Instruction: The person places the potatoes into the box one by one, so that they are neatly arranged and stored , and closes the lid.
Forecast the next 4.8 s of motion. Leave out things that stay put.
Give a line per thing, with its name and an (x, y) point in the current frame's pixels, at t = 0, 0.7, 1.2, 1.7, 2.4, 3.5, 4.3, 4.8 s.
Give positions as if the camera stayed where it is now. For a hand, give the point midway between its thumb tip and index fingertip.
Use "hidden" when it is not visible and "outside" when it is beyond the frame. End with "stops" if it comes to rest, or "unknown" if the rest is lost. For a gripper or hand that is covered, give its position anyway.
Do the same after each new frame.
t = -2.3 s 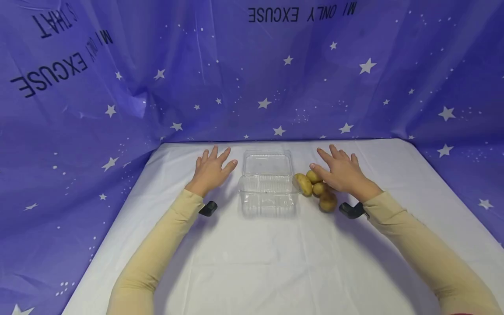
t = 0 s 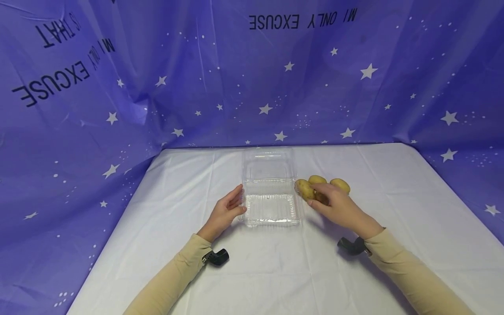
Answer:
oval yellow potato: (340, 186) (338, 187) (338, 187) (339, 187) (341, 186) (318, 184) (267, 192) (256, 204)
right hand: (309, 195) (339, 183) (339, 185) (339, 186) (341, 185) (318, 183) (265, 193) (253, 203)

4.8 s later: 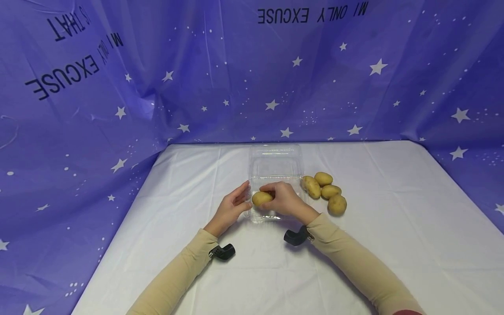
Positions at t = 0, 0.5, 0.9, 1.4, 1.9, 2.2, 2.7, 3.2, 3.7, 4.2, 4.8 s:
right hand: (259, 199) (258, 206) (259, 208) (258, 208) (282, 185) (309, 180) (345, 186) (342, 193) (335, 202) stops

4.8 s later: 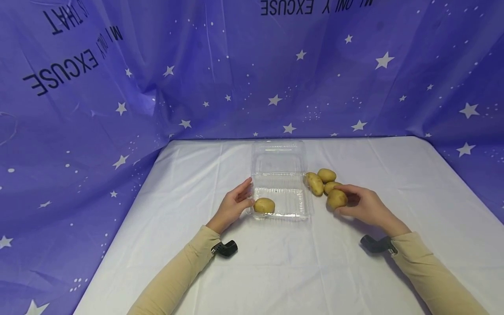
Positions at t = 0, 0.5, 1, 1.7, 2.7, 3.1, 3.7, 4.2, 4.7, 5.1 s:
round brownish potato: (337, 199) (340, 194) (339, 195) (324, 182) (273, 182) (264, 183) (262, 185) (260, 188) (264, 190) (264, 190)
right hand: (335, 201) (339, 195) (337, 194) (322, 182) (269, 182) (260, 184) (257, 186) (256, 189) (259, 182) (286, 166)

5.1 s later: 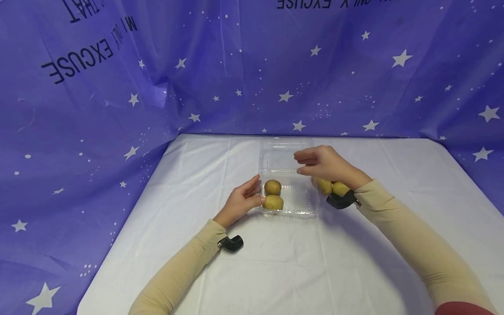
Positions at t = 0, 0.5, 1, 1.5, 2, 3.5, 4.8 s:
right hand: (296, 164) (336, 166) (356, 173) (356, 175) (351, 179) (343, 192) (342, 192)

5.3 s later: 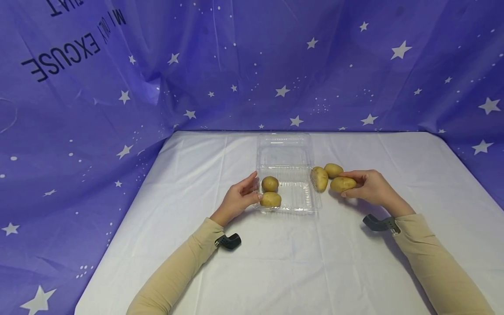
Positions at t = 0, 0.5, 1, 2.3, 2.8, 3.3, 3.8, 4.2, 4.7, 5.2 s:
oblong yellow potato: (343, 185) (338, 178) (309, 178) (286, 187) (285, 191) (285, 192) stops
right hand: (341, 186) (336, 179) (307, 180) (282, 187) (282, 192) (283, 192) (282, 192) (282, 185) (321, 154) (337, 149)

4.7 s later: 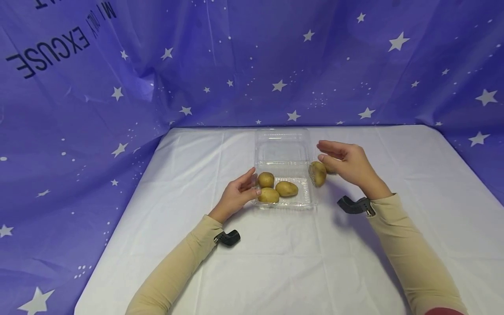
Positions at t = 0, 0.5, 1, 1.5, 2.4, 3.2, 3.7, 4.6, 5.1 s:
small pale yellow potato: (331, 167) (331, 167) (331, 167) (332, 165) (332, 165) (335, 156) (320, 157) (295, 173) (293, 177)
right hand: (319, 149) (335, 144) (337, 151) (331, 165) (330, 165) (333, 157) (317, 159) (293, 174) (290, 178)

